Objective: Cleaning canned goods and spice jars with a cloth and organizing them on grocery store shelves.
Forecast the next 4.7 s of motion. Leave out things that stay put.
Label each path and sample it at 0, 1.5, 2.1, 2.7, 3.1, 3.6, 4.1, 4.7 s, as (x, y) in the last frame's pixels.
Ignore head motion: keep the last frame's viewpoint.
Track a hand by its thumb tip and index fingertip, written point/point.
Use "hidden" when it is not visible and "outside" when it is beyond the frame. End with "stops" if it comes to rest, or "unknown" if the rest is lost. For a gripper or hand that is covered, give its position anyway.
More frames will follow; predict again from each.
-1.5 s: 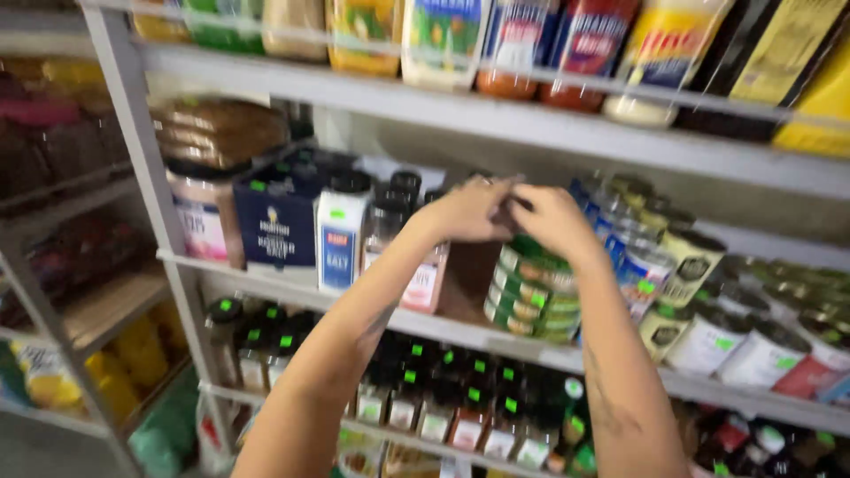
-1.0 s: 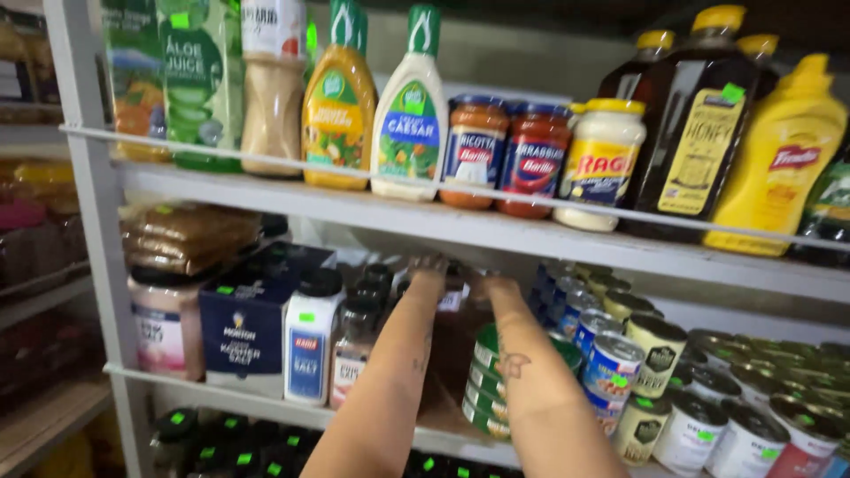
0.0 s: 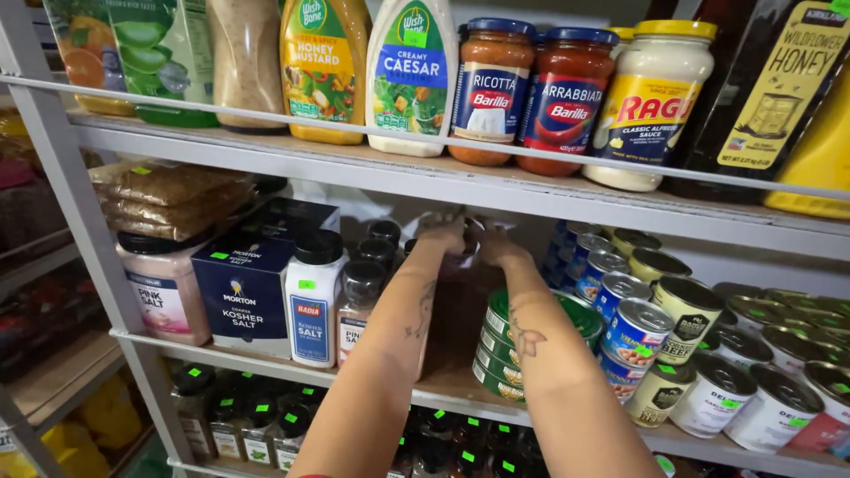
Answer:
gray cleaning cloth: hidden hidden outside outside outside (520, 439) (476, 357) (466, 320)
pink salt jar with black lid: (467, 242) outside outside outside outside outside stops
left hand: (457, 241)/(461, 213) outside outside outside outside (492, 452)/(482, 426) (491, 402)/(486, 382) (472, 384)/(466, 387)
right hand: (482, 252)/(471, 229) outside outside outside outside (507, 452)/(536, 422) (476, 355)/(469, 356) (465, 310)/(460, 313)

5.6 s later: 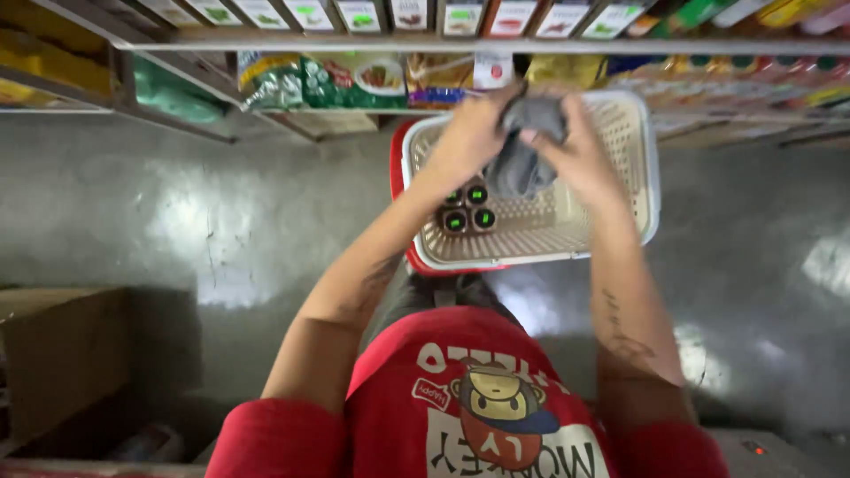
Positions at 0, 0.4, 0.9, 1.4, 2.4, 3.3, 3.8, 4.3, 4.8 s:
gray cleaning cloth: (526, 143) (512, 229) (505, 209) (531, 227) (603, 158) (609, 114) (548, 190) (605, 94) (545, 180)
pink salt jar with black lid: (483, 218) (483, 218) (483, 204) (503, 202) (564, 158) (555, 162) (563, 142) (550, 135) (526, 132)
left hand: (501, 124)/(524, 90) (482, 227)/(482, 218) (461, 234)/(464, 228) (492, 241)/(493, 190) (539, 128)/(549, 106) (541, 130)/(551, 90) (536, 97)/(554, 85) (524, 101)/(537, 89) (486, 84)/(520, 78)
right hand: (522, 134)/(539, 91) (502, 219)/(508, 208) (481, 204)/(497, 197) (509, 233)/(514, 188) (604, 121)/(630, 61) (598, 98)/(616, 62) (598, 114)/(566, 94) (603, 93)/(611, 64) (598, 96)/(548, 88)

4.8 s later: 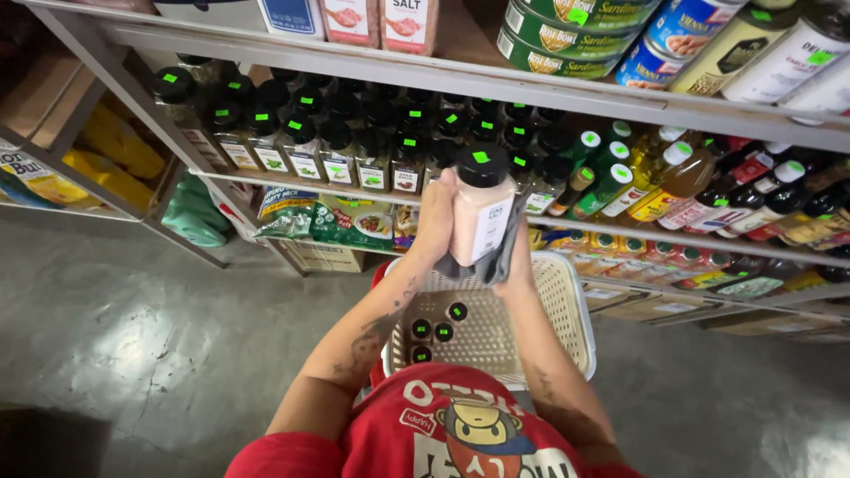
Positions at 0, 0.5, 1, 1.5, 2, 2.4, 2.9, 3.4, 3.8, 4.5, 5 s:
gray cleaning cloth: (497, 260) (532, 203) (515, 203) (504, 261) (532, 210) (517, 226) (511, 206) (521, 199) (476, 268) (514, 183) (512, 219)
pink salt jar with black lid: (481, 207) (490, 204) (480, 219) (477, 210) (494, 217) (485, 197) (480, 210) (484, 213) (469, 191) (499, 219) (479, 204)
left hand: (454, 170)/(478, 176) (504, 240)/(479, 175) (490, 202)/(481, 173) (469, 170)/(474, 153) (472, 175)/(491, 173) (462, 167)/(468, 155) (465, 175)/(473, 174) (461, 174)/(479, 180) (437, 183)/(458, 150) (499, 232)/(493, 187) (465, 168)/(463, 159)
right hand: (532, 199)/(500, 199) (524, 172)/(559, 162) (503, 201)/(519, 173) (524, 208)/(511, 200) (538, 194)/(528, 174) (511, 215)/(528, 192) (506, 212)/(523, 189) (516, 203)/(526, 183) (508, 227)/(499, 218) (528, 174)/(523, 166) (515, 211)/(518, 189)

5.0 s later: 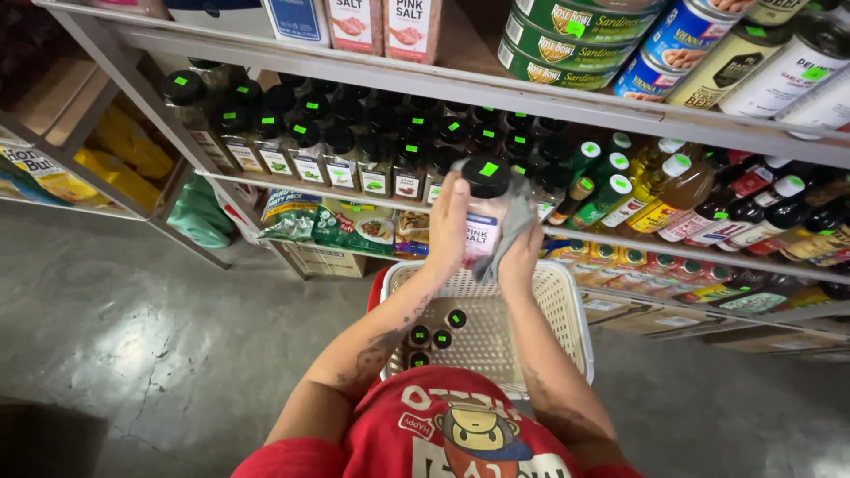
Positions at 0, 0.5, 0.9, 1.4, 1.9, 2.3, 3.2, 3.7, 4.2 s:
gray cleaning cloth: (513, 228) (517, 235) (505, 69) (562, 105) (558, 102) (552, 107) (554, 105) (555, 110) (552, 115)
pink salt jar with black lid: (481, 212) (524, 169) outside outside outside outside outside outside outside
left hand: (467, 177)/(466, 169) (517, 218)/(515, 114) (477, 27)/outside (460, 32)/outside (456, 39)/(442, 31) (457, 40)/(446, 34) (461, 41)/(465, 26) (469, 40)/(463, 25) (470, 37)/(461, 30)
right hand: (515, 220)/(519, 199) (487, 215)/(525, 180) (483, 45)/outside (480, 52)/(518, 19) (481, 48)/(505, 51) (491, 46)/(504, 51) (493, 48)/(493, 47) (492, 50)/(489, 35) (492, 55)/(491, 41)

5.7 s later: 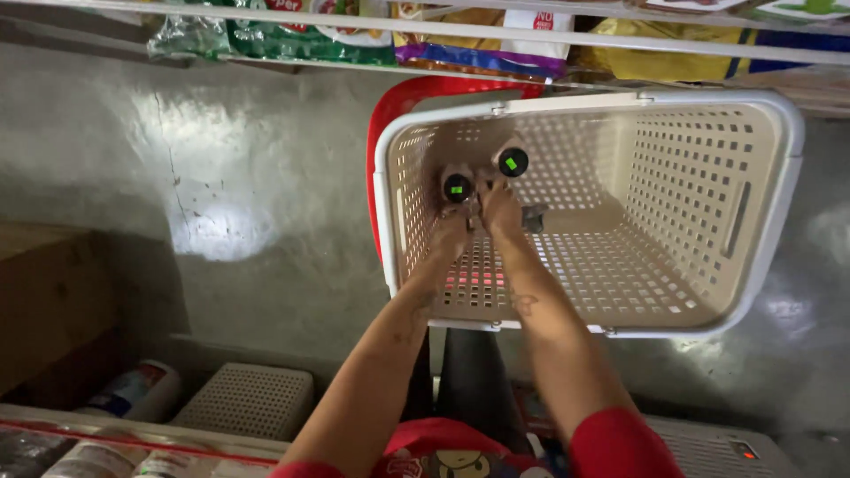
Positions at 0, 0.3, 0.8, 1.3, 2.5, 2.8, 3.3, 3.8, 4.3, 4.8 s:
gray cleaning cloth: (529, 218) (525, 235) (543, 213) (594, 147) (497, 179) (542, 210) (624, 154) (561, 210) (626, 197) (562, 222)
pink salt jar with black lid: (489, 190) (488, 210) (512, 192) (524, 169) (483, 104) (513, 122) (529, 180) (534, 122) (530, 175) (504, 148)
left hand: (474, 228)/(466, 217) (495, 241)/(483, 181) (529, 243)/(509, 158) (498, 115)/(476, 67) (461, 120)/(466, 32) (440, 114)/(483, 25) (504, 144)/(514, 73) (428, 76)/(483, 36) (465, 95)/(522, 121) (382, 114)/outside
right hand: (493, 208)/(484, 185) (490, 230)/(486, 189) (546, 157)/(550, 135) (617, 88)/(597, 44) (527, 133)/outside (625, 114)/(564, 77) (589, 89)/outside (630, 129)/(592, 75) (692, 110)/outside (554, 193)/(638, 105)

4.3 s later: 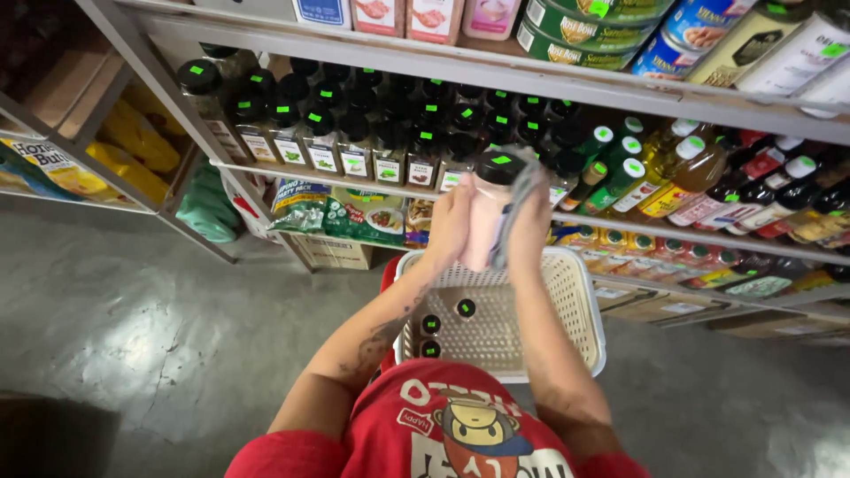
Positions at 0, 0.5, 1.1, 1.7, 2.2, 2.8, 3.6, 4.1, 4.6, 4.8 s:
gray cleaning cloth: (521, 206) (502, 231) (505, 205) (507, 246) (510, 260) (528, 206) (493, 246) (500, 257) (505, 243) (513, 248)
pink salt jar with black lid: (489, 210) (480, 193) (480, 208) (474, 203) (501, 196) (492, 224) (466, 199) (479, 192) (456, 184) (489, 157)
left hand: (466, 181)/(483, 204) (450, 165)/(471, 146) (487, 220)/(481, 178) (432, 166)/(464, 162) (487, 181)/(475, 164) (474, 178)/(476, 160) (431, 163)/(457, 166) (485, 189)/(467, 160) (459, 166)/(435, 140) (503, 192)/(471, 110)
right hand: (527, 168)/(528, 147) (498, 214)/(521, 187) (512, 181)/(511, 163) (521, 191)/(499, 182) (549, 221)/(522, 199) (535, 168)/(509, 165) (495, 227)/(513, 203) (527, 213)/(521, 206) (488, 242)/(510, 199) (496, 235)/(511, 181)

